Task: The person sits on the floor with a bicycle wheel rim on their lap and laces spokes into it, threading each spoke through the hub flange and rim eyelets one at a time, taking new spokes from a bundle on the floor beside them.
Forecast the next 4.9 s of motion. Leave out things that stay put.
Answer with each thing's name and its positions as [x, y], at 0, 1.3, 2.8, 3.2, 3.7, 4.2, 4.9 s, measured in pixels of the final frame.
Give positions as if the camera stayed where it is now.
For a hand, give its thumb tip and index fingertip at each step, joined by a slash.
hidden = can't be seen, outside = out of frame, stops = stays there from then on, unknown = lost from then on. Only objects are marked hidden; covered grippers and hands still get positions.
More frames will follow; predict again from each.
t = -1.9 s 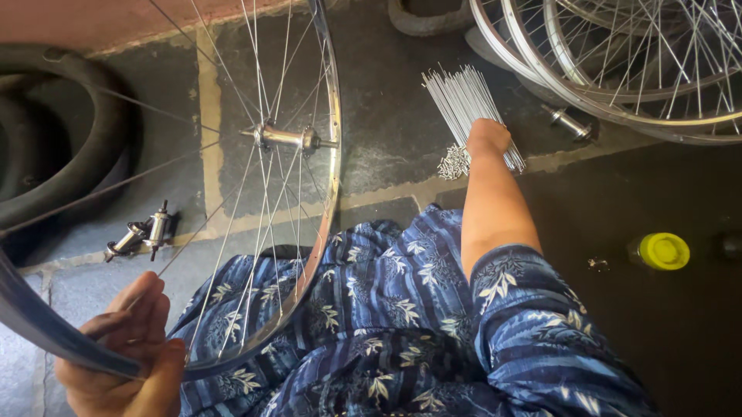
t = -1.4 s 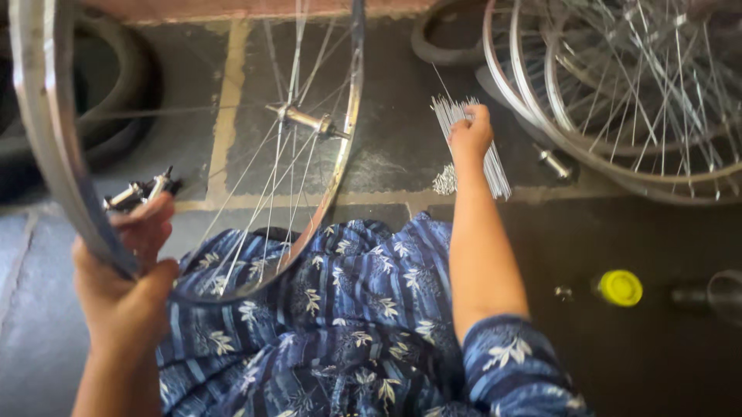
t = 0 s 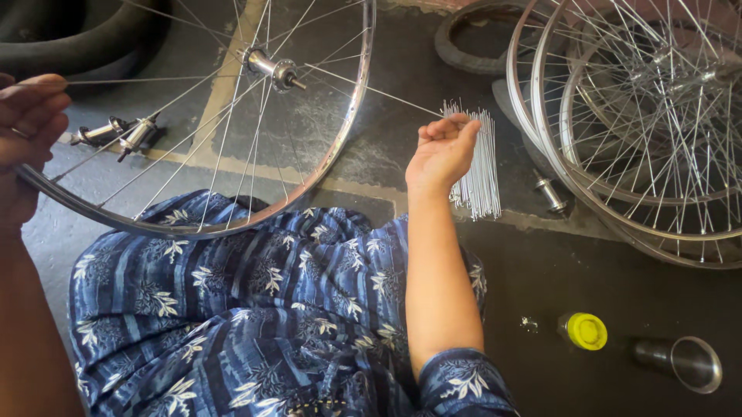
partly laced silver bicycle wheel: [269, 67] [273, 74] [300, 88] [289, 93] stops
thin steel spoke: [383, 94] [370, 95] [242, 73] [183, 78] [157, 63] [165, 27] [184, 33]
left hand: [47, 143]/[25, 86] [54, 167]/[46, 102] [182, 51]/[181, 49] [114, 62]/[116, 59] [86, 43]/[81, 39] [78, 8]/outside outside
right hand: [481, 125]/[456, 119] [454, 115]/[431, 112] [324, 103]/[332, 77] [314, 109]/[318, 86] [309, 112]/[313, 86] [304, 116]/[309, 86] [305, 116]/[308, 86]

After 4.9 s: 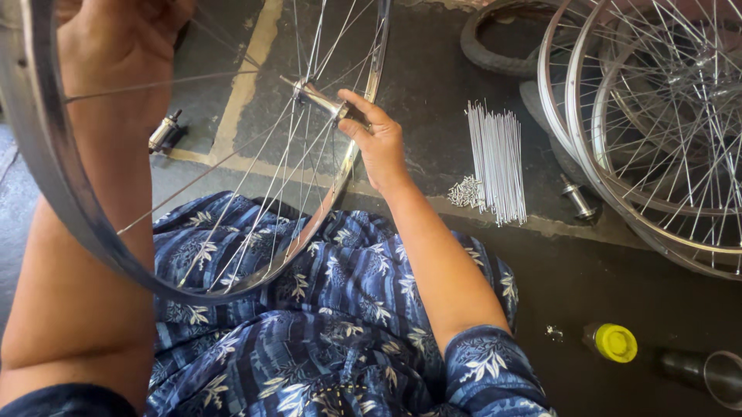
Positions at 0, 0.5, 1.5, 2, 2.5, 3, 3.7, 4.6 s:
partly laced silver bicycle wheel: [320, 100] [321, 102] [322, 108] [323, 109] [334, 126] [338, 106] [338, 92] [318, 131]
thin steel spoke: [234, 49] [203, 139] [215, 146] [221, 143] hidden hidden [225, 181] hidden
left hand: outside/[143, 6] [47, 192]/[114, 174] [141, 229]/[136, 184] [150, 223]/[157, 179] [191, 239]/[204, 199] [165, 246]/[165, 234] [155, 262]/[166, 225] [303, 257]/[343, 231]
right hand: [339, 126]/[344, 94] [342, 125]/[345, 93] [453, 184]/[454, 177] [451, 177]/[454, 172] [458, 157]/[452, 155] [420, 160]/[413, 153] [385, 139]/[386, 139] [295, 327]/[296, 319]

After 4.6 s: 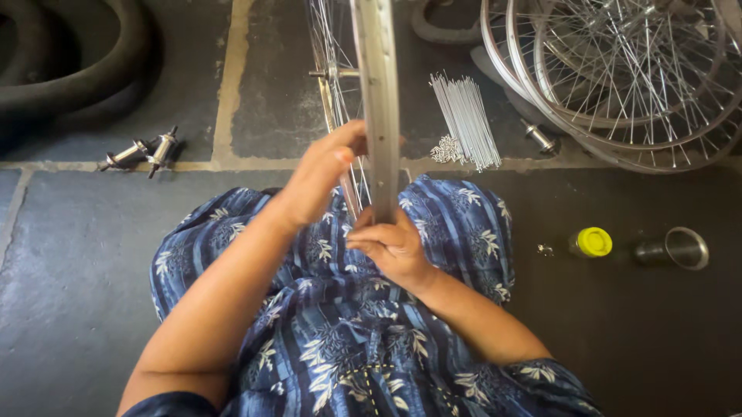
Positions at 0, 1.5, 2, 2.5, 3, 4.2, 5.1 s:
partly laced silver bicycle wheel: [350, 73] [351, 99] [346, 100] [344, 97] [330, 101] [344, 100] [340, 99]
small metal spoke nipple: hidden [423, 199] [406, 178] [401, 181] hidden hidden [400, 193]
left hand: [362, 156]/[384, 138] [397, 176]/[409, 172] [390, 179]/[399, 173] [389, 175]/[399, 170] [381, 179]/[396, 168] [395, 183]/[404, 180] [388, 186]/[403, 175]
right hand: [349, 248]/[350, 238] [430, 202]/[435, 195] [407, 189]/[404, 180] [402, 190]/[400, 184] [402, 204]/[392, 189] [414, 205]/[408, 193] [409, 214]/[432, 194]

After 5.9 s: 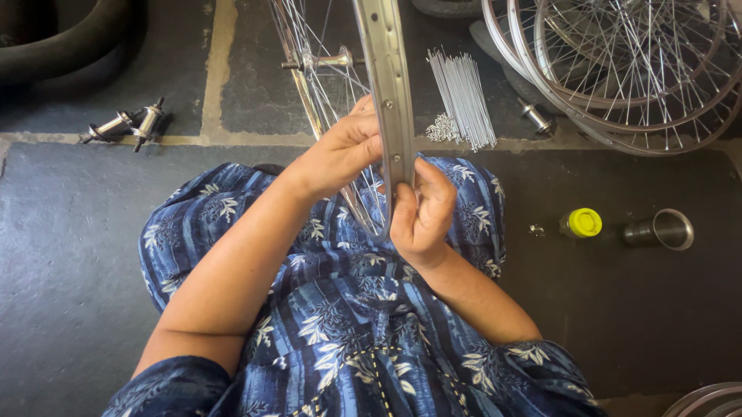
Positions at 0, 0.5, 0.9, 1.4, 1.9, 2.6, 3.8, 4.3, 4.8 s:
partly laced silver bicycle wheel: [339, 60] [340, 61] [341, 60] [310, 26] [287, 44] [318, 37] [325, 17] [302, 24] [304, 21]
thin steel spoke: hidden hidden hidden hidden hidden hidden hidden [446, 45] [402, 55]
left hand: [392, 142]/[404, 154] [392, 143]/[399, 158] [392, 143]/[405, 144] [320, 65]/[277, 10] [246, 97]/[163, 25] [266, 189]/[228, 152] [170, 117]/[100, 26] [126, 135]/[72, 43] [149, 130]/[77, 37]
right hand: [405, 186]/[420, 162] [406, 186]/[419, 161] [405, 184]/[415, 158] [318, 114]/[318, 66] [251, 217]/[246, 162] [291, 235]/[276, 209] [476, 121]/[478, 120] [446, 51]/[446, 39] [450, 55]/[429, 58]

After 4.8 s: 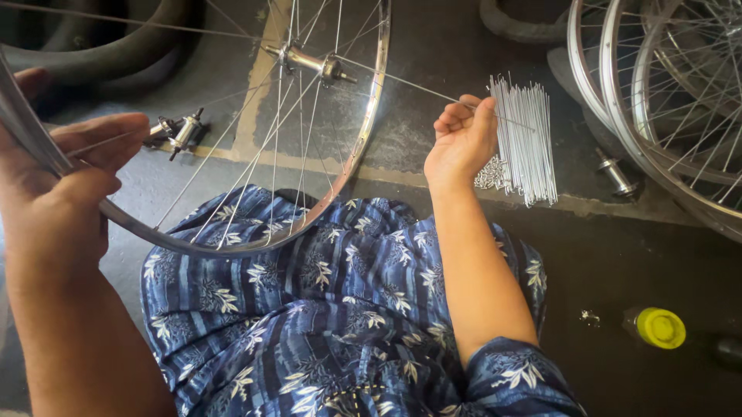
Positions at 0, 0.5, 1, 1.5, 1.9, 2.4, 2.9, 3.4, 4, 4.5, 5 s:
partly laced silver bicycle wheel: [307, 61] [309, 59] [315, 62] [335, 72] [333, 76] [329, 78] [328, 78] [327, 80] [326, 77] [303, 118] [301, 81]
thin steel spoke: [435, 94] [426, 94] [402, 84] [346, 72] [344, 77] [215, 73] [237, 36] [231, 35] [204, 125] [218, 110] [207, 99]
left hand: [105, 189]/[35, 88] [111, 189]/[45, 88] [131, 194]/[61, 94] [128, 103]/[163, 84] [262, 73]/[269, 74] [137, 64]/[140, 61] outside outside/[152, 0] [110, 165]/[142, 152] [150, 197]/[150, 149] [138, 187]/[140, 115]
right hand: [494, 101]/[468, 100] [475, 99]/[454, 97] [441, 89]/[435, 88] [358, 88]/[370, 75] [359, 89]/[374, 73] [360, 91]/[373, 71] [355, 93]/[358, 78] [354, 93]/[357, 77] [356, 93]/[359, 73] [510, 126]/[512, 120] [474, 172]/[484, 159]

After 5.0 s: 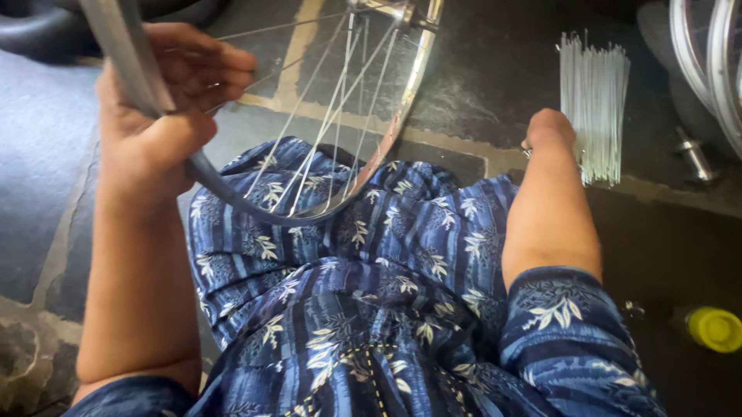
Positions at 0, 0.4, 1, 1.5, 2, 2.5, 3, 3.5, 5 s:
partly laced silver bicycle wheel: [377, 14] [378, 3] [374, 1] outside [382, 4] [399, 19] [396, 52] [402, 53] [362, 49]
thin steel spoke: [272, 28] [277, 28] [274, 28] [278, 27] [288, 37] hidden hidden hidden hidden
left hand: [199, 123]/[202, 42] [207, 124]/[217, 51] [206, 126]/[217, 50] [204, 128]/[217, 46] [228, 132]/[241, 60] [404, 159]/[408, 106] [445, 179]/[463, 161] [460, 181]/[462, 181] [188, 96]/[178, 17]
right hand: [526, 144]/[538, 130] [533, 134]/[539, 126] [535, 134]/[539, 129] [531, 137]/[542, 130] [540, 118]/[548, 112] [400, 259]/[398, 249] [404, 292]/[401, 282] [406, 300]/[402, 292] [459, 159]/[453, 163]

